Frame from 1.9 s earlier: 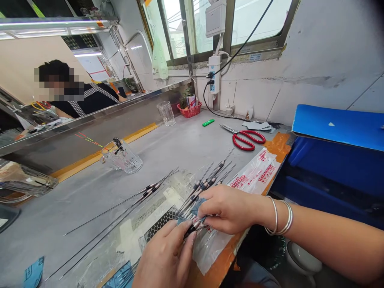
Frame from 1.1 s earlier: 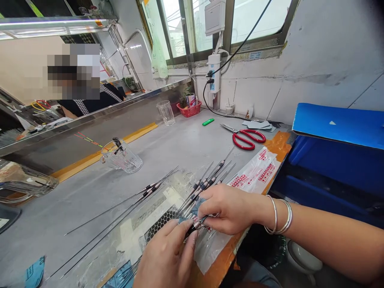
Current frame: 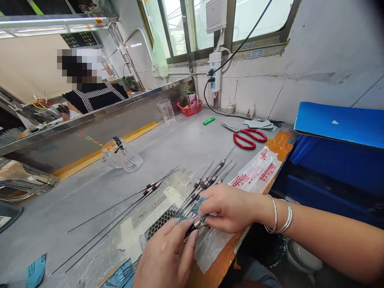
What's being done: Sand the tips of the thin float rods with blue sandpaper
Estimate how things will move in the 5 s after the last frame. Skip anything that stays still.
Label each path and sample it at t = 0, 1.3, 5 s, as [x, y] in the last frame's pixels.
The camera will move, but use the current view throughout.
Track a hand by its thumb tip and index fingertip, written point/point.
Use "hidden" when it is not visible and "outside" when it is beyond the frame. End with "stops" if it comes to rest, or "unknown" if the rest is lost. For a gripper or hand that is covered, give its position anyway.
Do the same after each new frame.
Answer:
folded blue sandpaper pad: [198, 205] [198, 204] [204, 271]
right hand: [207, 219]/[204, 222] [207, 219]/[204, 221] [164, 252]/[161, 250]

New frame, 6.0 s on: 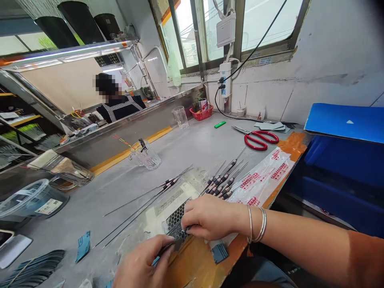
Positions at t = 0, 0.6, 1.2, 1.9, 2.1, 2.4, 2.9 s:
small gray-blue sandpaper strip: [187, 230] [207, 213] [217, 204] [217, 205] [217, 205] [217, 205] [220, 203]
small blue sandpaper piece: [158, 258] [179, 235] [201, 215] [205, 213] [199, 218] [201, 217] [208, 211]
left hand: [171, 248]/[176, 247] [186, 229]/[192, 230] [207, 214]/[215, 212] [208, 213]/[215, 218] [200, 221]/[212, 218] [200, 220]/[214, 214] [211, 212]/[217, 220]
right hand: [192, 229]/[192, 230] [213, 213]/[205, 215] [221, 203]/[219, 206] [222, 204]/[216, 206] [221, 206]/[216, 208] [221, 206]/[217, 209] [224, 203]/[220, 207]

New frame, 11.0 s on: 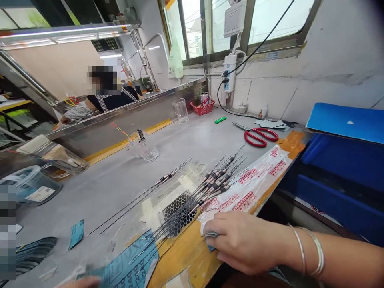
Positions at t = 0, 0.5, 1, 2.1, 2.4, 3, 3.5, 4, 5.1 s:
thin float rod with black and pink body: hidden [197, 205] [206, 205] stops
folded blue sandpaper pad: hidden [217, 193] [212, 186] stops

